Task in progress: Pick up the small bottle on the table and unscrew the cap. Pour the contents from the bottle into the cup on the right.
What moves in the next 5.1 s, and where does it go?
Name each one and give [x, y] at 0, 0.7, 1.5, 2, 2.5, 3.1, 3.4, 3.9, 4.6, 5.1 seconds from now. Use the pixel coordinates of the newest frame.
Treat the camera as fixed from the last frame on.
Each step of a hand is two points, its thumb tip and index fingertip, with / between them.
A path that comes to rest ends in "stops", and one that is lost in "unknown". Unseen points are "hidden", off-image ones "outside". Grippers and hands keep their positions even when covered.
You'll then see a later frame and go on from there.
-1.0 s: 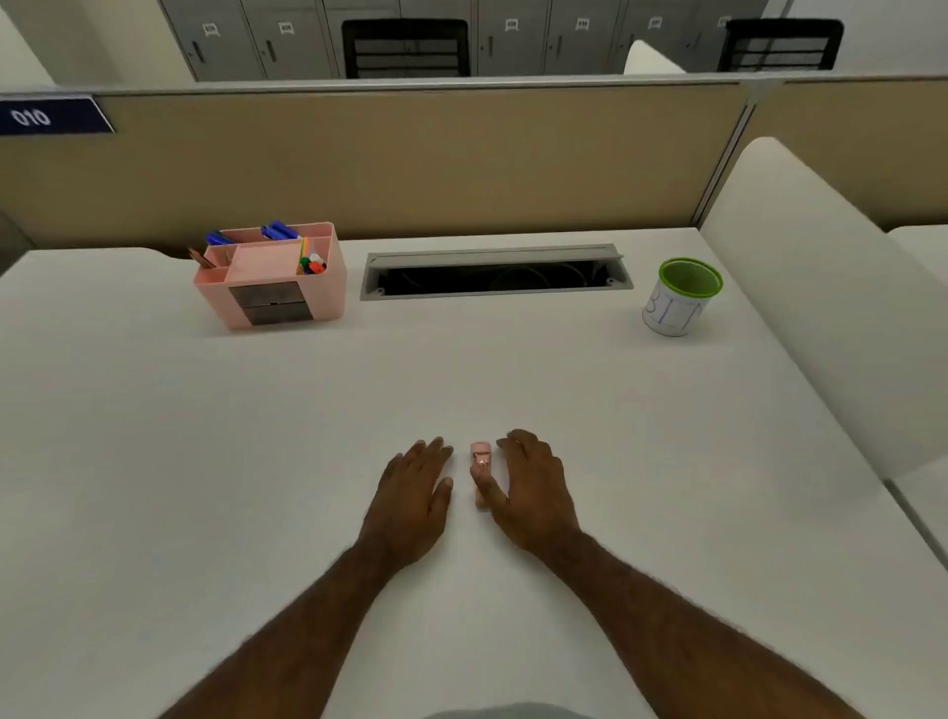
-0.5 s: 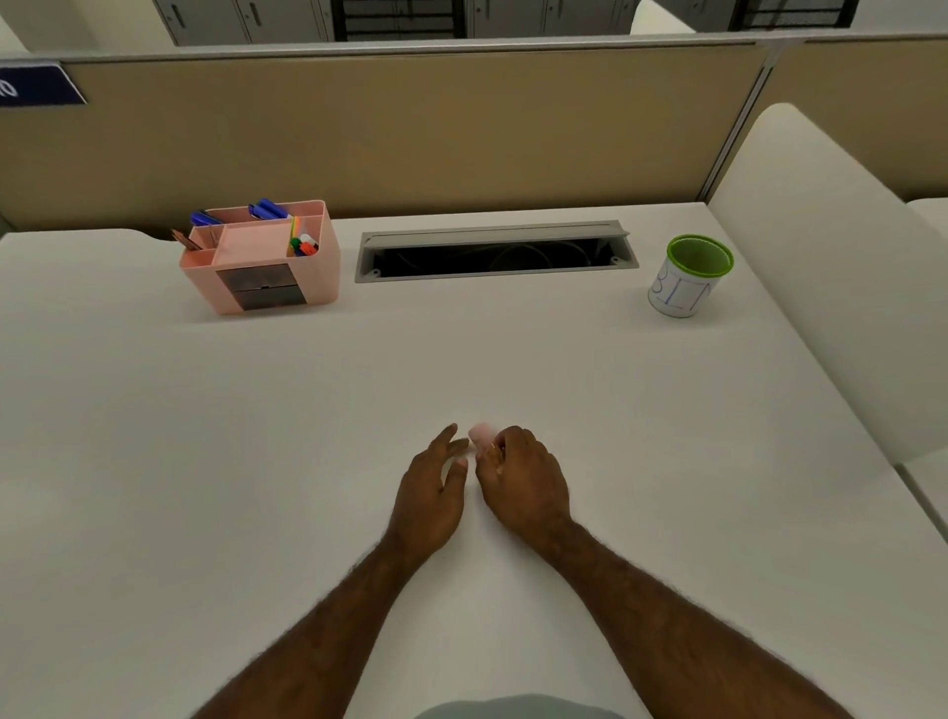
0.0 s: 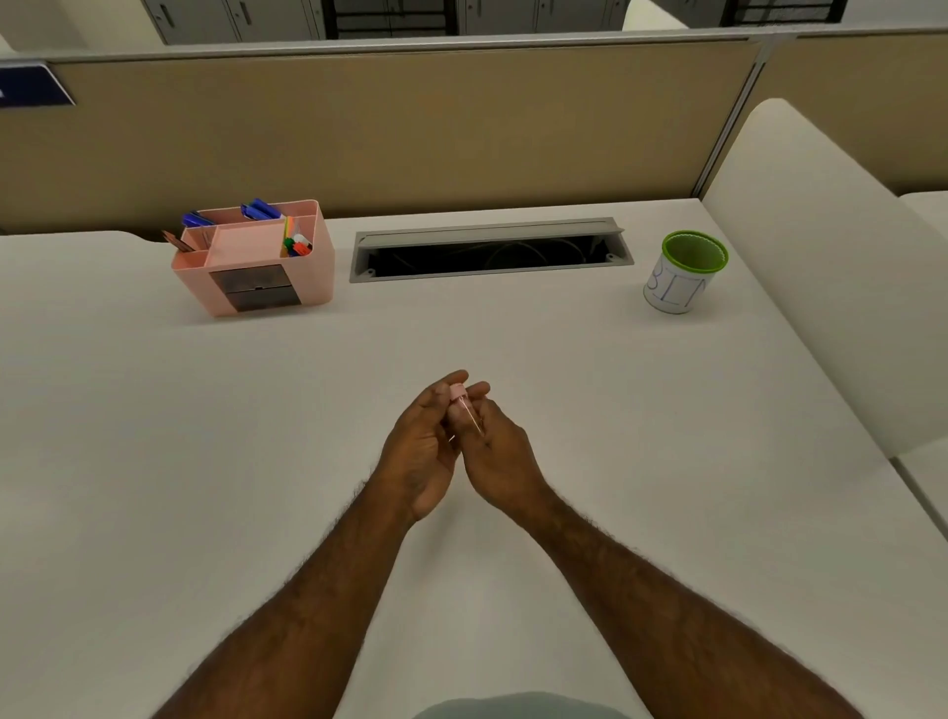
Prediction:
small clear bottle: [471, 417] [472, 368] [466, 353] [471, 368] [483, 357] [630, 244] [709, 204] [722, 243] [723, 228] [644, 207]
pink bottle cap: [458, 391] [463, 349] [460, 334] [454, 338] [429, 334] [394, 358] [391, 357] [386, 358] [385, 359] [402, 334]
left hand: [450, 388]/[469, 379] [454, 344]/[471, 335] [453, 330]/[466, 321] [447, 321]/[457, 313] [425, 313]/[426, 314] [413, 351]/[383, 354] [405, 349]/[380, 354] [403, 350]/[380, 359] [401, 348]/[378, 356] [414, 317]/[402, 329]
right hand: [454, 400]/[449, 414] [456, 357]/[439, 387] [458, 346]/[455, 394] [453, 363]/[452, 396] [476, 346]/[462, 353] [629, 242]/[634, 246] [708, 196]/[716, 203] [719, 250]/[726, 240] [725, 242]/[726, 222] [636, 222]/[658, 217]

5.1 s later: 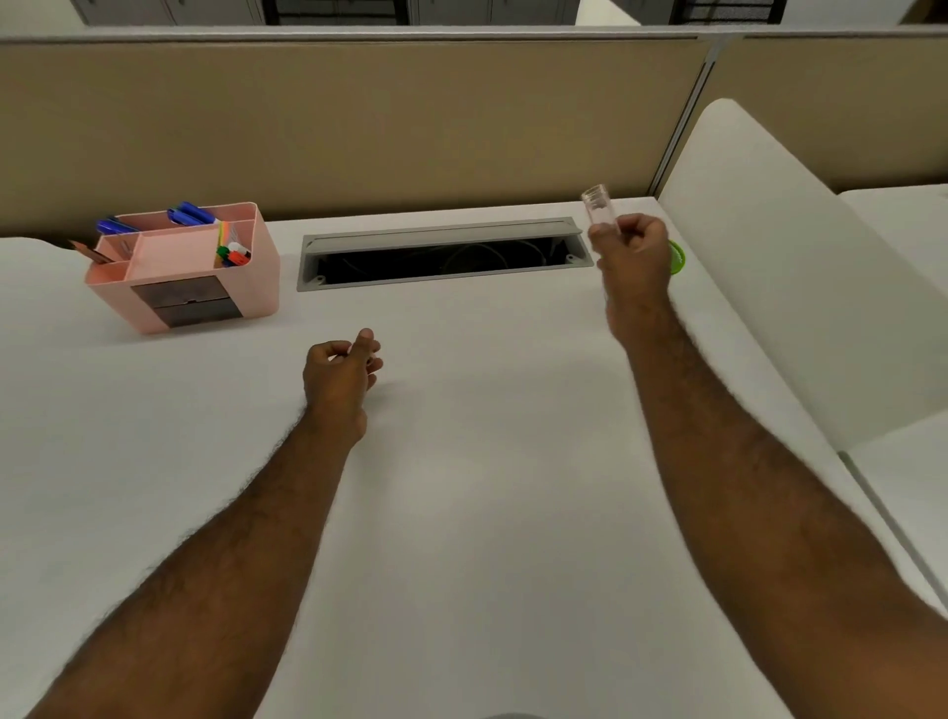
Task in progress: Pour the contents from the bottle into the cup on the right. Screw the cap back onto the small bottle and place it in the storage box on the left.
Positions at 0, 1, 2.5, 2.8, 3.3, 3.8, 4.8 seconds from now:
small clear bottle: [601, 213] [446, 360] [442, 357] [436, 350] [430, 351] [415, 332] [239, 261]
pink bottle cap: [353, 350] [416, 332] [419, 320] [415, 313] [417, 317] [406, 315] [251, 242]
left hand: [365, 331]/[353, 344] [405, 313]/[416, 306] [406, 311]/[430, 299] [403, 309]/[426, 293] [404, 311]/[425, 297] [393, 310]/[417, 297] [210, 221]/[224, 210]
right hand: [594, 228]/[616, 224] [428, 370]/[448, 347] [454, 343]/[430, 352] [446, 334]/[420, 345] [440, 328]/[415, 357] [421, 322]/[397, 363] [232, 265]/[230, 267]

